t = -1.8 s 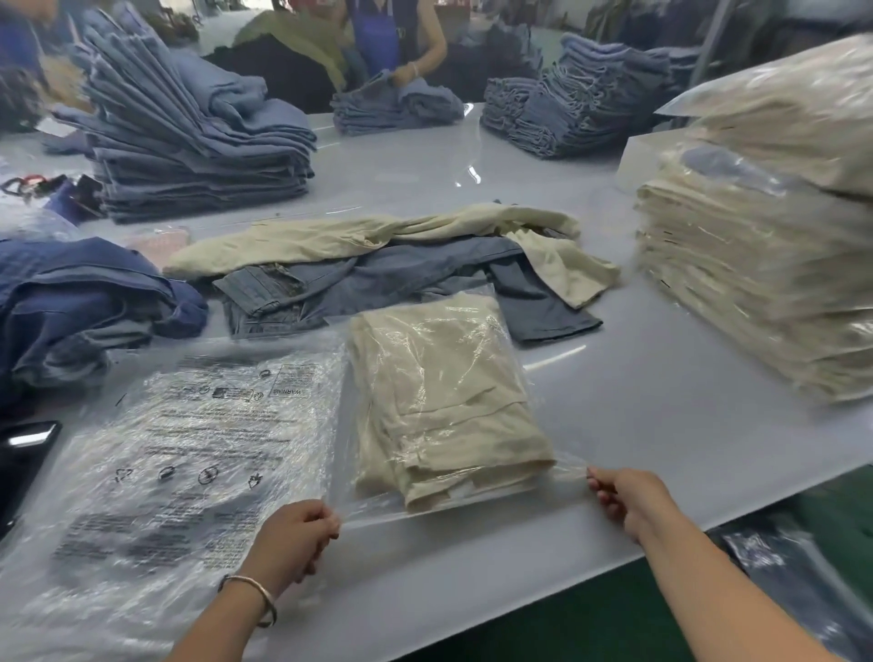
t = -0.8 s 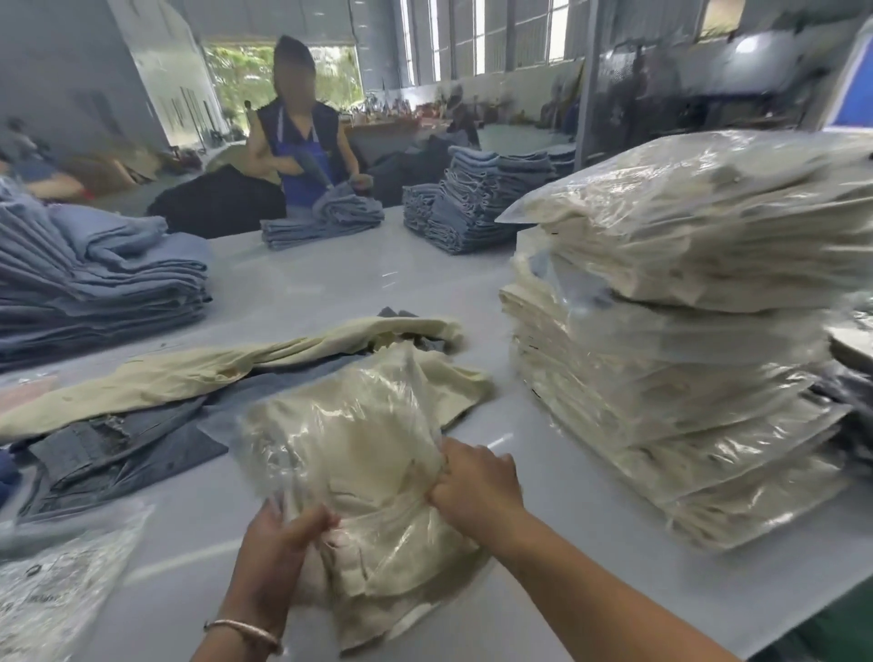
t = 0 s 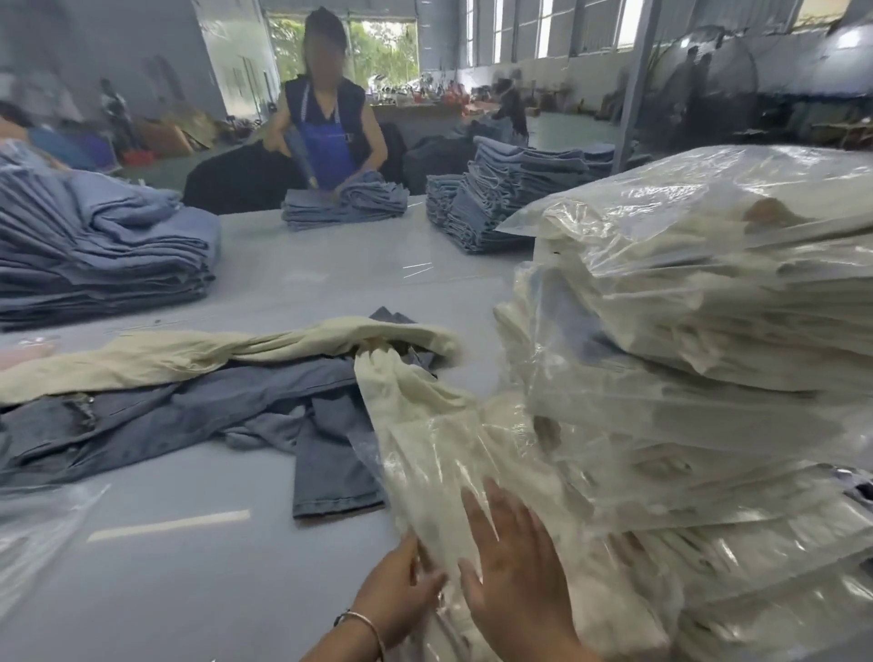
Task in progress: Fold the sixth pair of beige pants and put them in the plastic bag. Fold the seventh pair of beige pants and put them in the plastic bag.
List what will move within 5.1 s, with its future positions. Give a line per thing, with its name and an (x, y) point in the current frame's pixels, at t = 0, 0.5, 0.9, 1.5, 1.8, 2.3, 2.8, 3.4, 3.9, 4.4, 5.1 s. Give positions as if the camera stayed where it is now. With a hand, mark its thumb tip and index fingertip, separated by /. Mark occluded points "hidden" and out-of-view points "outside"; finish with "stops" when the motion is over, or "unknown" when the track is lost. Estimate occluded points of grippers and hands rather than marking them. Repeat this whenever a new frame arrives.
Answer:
beige pants in a clear bag: (511, 525) (481, 495) (438, 510) stops
beige pants: (239, 349) (239, 349) (239, 349) (219, 349) (137, 311) (25, 502) outside outside outside outside outside
left hand: (443, 567)/(427, 528) (241, 580)/(251, 568) (59, 496)/(73, 488) (61, 407)/(70, 402) (16, 375)/(46, 386) outside/(12, 464) outside outside outside outside outside
right hand: (456, 609)/(467, 518) (369, 554)/(366, 531) (115, 522)/(100, 500) (159, 371)/(178, 337) (107, 308)/(98, 303) outside outside outside/(21, 619) outside outside outside

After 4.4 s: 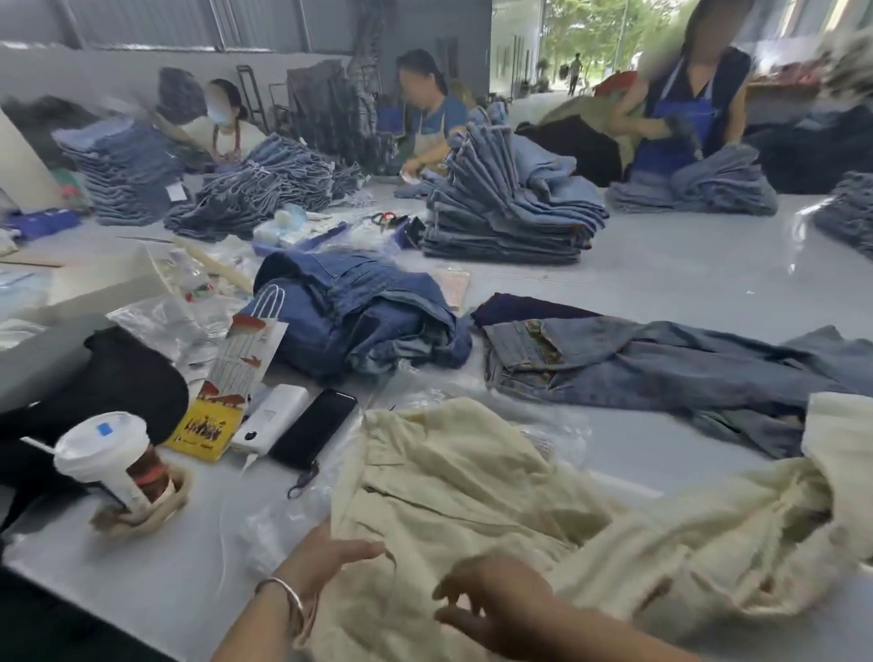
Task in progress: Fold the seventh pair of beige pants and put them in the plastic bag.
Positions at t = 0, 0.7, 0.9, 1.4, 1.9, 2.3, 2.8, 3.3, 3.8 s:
beige pants: (546, 539) (482, 457) (459, 462) (537, 477) (605, 470) (596, 553) (646, 558) (630, 525) (569, 495)
left hand: (377, 553)/(374, 531) (345, 490)/(349, 468) (327, 461)/(321, 455) (511, 526)/(504, 508) (526, 473)/(543, 473) outside/(703, 644) outside outside/(822, 646) outside
right hand: (431, 601)/(431, 590) (543, 359)/(526, 348) (488, 356)/(503, 321) (716, 496)/(666, 462) (820, 592)/(840, 569) outside/(862, 607) outside outside outside

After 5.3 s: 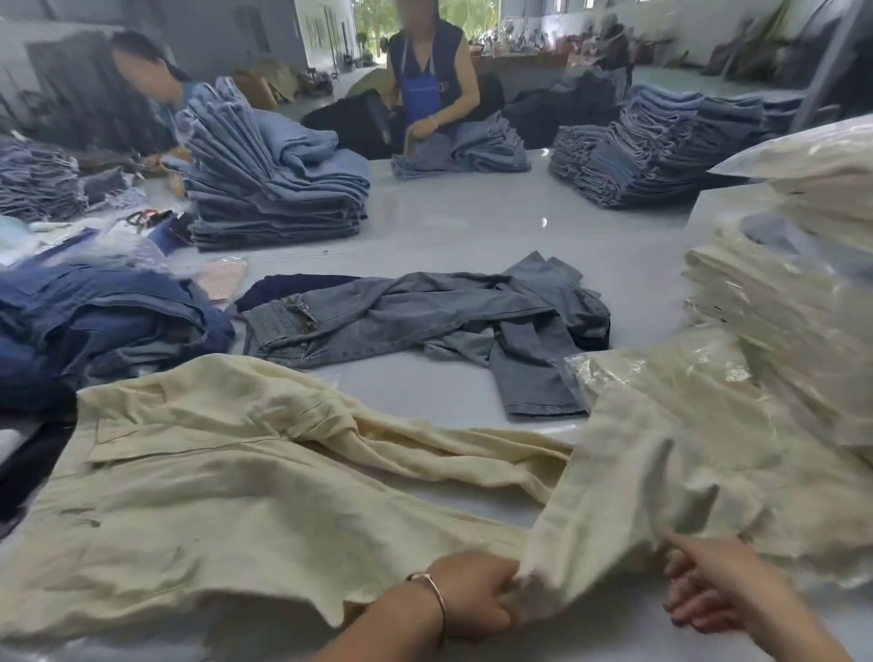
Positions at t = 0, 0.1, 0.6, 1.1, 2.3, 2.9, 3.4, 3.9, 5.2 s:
beige pants: (314, 485) (313, 482) (338, 472) (443, 497) (372, 397) (354, 394) (361, 411) (336, 437) (288, 425)
left hand: (519, 613)/(524, 589) (535, 639)/(559, 578) (578, 550)/(588, 506) (555, 527)/(549, 510) (333, 420)/(332, 404) (349, 412)/(352, 409) (360, 429)/(356, 404) (294, 425)/(300, 434) (130, 387)/(135, 378)
right hand: (661, 534)/(670, 582) (645, 510)/(654, 545) (684, 478)/(662, 470) outside (626, 334)/(629, 345) (578, 364)/(567, 365) (521, 390)/(523, 361) (448, 431)/(440, 412) (384, 357)/(379, 358)

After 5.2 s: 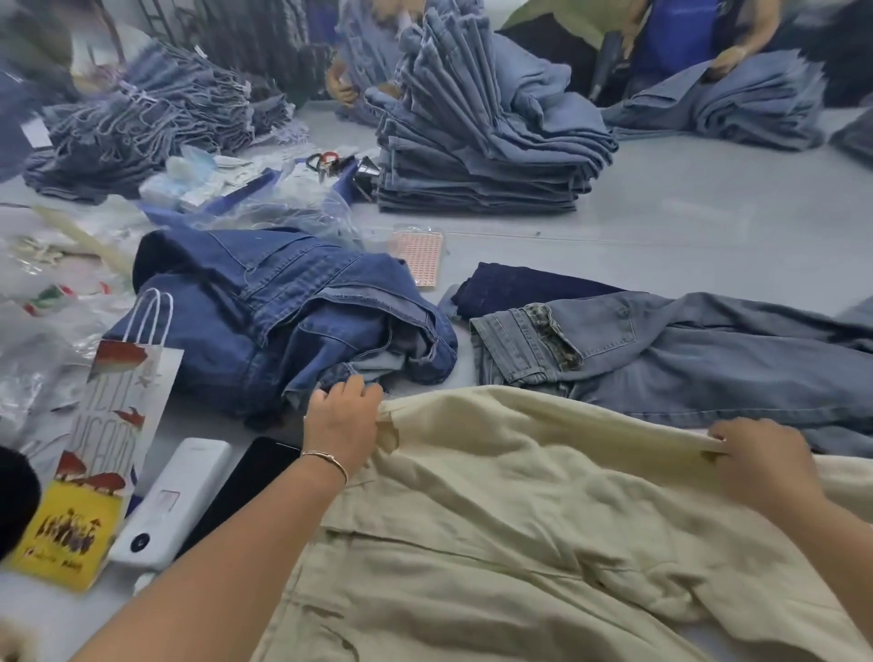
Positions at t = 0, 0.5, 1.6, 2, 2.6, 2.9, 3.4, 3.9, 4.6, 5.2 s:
beige pants: (587, 539) outside outside outside outside outside outside outside outside outside
left hand: (359, 418)/(366, 406) (247, 545)/(255, 543) outside outside outside outside outside outside outside/(570, 589) (510, 589)/(538, 557)
right hand: (723, 451)/(709, 447) outside outside outside outside outside outside outside outside outside

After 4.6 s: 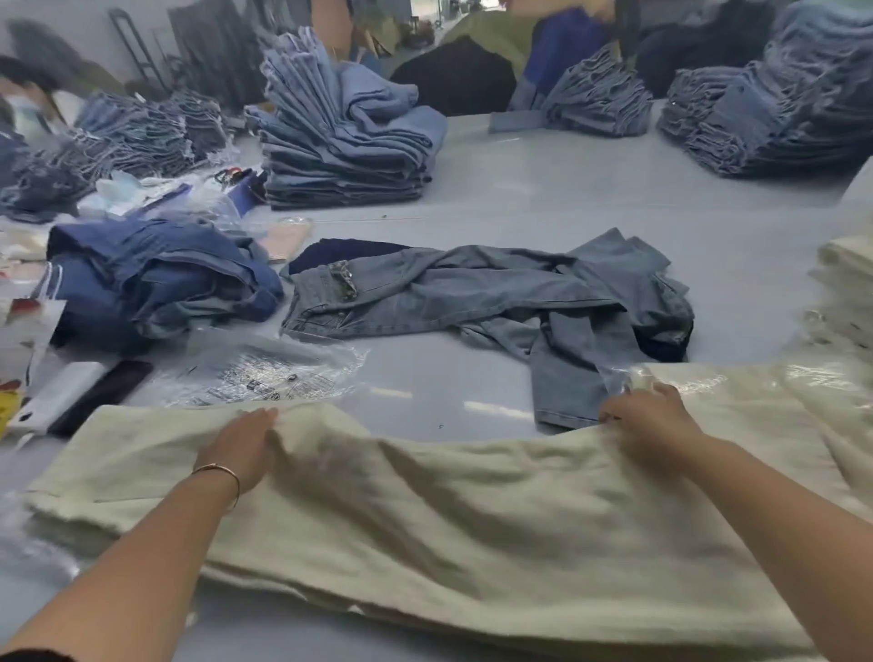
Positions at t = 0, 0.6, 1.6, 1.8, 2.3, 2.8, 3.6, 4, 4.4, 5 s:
beige pants: (450, 519) (415, 495) (427, 471) (446, 480) (447, 489) (383, 474) (305, 460) (293, 471) (279, 480) (282, 474)
left hand: (269, 446)/(273, 414) (240, 419)/(274, 407) (447, 549)/(438, 522) (444, 572)/(434, 544) (432, 554)/(414, 557) (413, 515)/(400, 525) (335, 468)/(343, 450) (320, 468)/(322, 452) (299, 489)/(284, 473) (108, 473)/(71, 480)
right hand: (624, 423)/(600, 425) (657, 410)/(643, 413) (823, 545)/(852, 523) (819, 539)/outside (805, 531)/(861, 529) (746, 422)/(767, 424) (400, 439)/(419, 415) (393, 477)/(423, 451) (360, 476)/(392, 449) (283, 449)/(305, 403)

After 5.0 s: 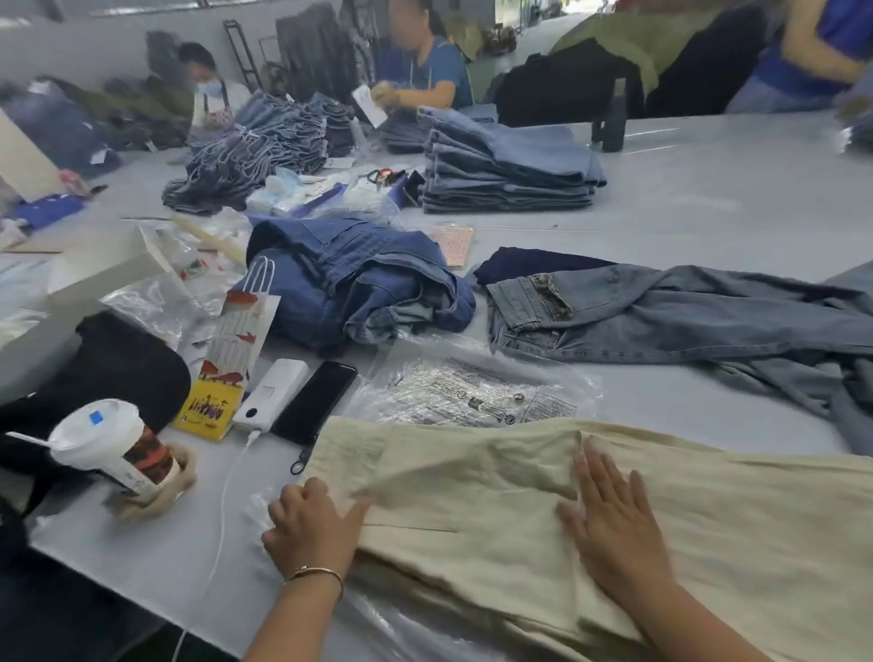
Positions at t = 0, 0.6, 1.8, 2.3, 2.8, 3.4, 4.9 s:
beige pants: (573, 525) (574, 526) (728, 551) (743, 578) (759, 573) (771, 563) (799, 576)
clear printed plastic bag: (464, 396) (464, 396) (464, 396) (464, 396) (464, 396) (464, 396) (453, 466)
left hand: (367, 493)/(328, 494) (352, 474)/(310, 475) outside/(855, 564) (691, 523)/(675, 469) (711, 496)/(699, 450) (737, 552)/(699, 493) (550, 422)/(561, 444)
right hand: (562, 494)/(580, 441) (560, 495)/(575, 445) (770, 483)/(764, 449) outside (770, 516)/(767, 457) (737, 551)/(729, 510) (593, 544)/(606, 513)

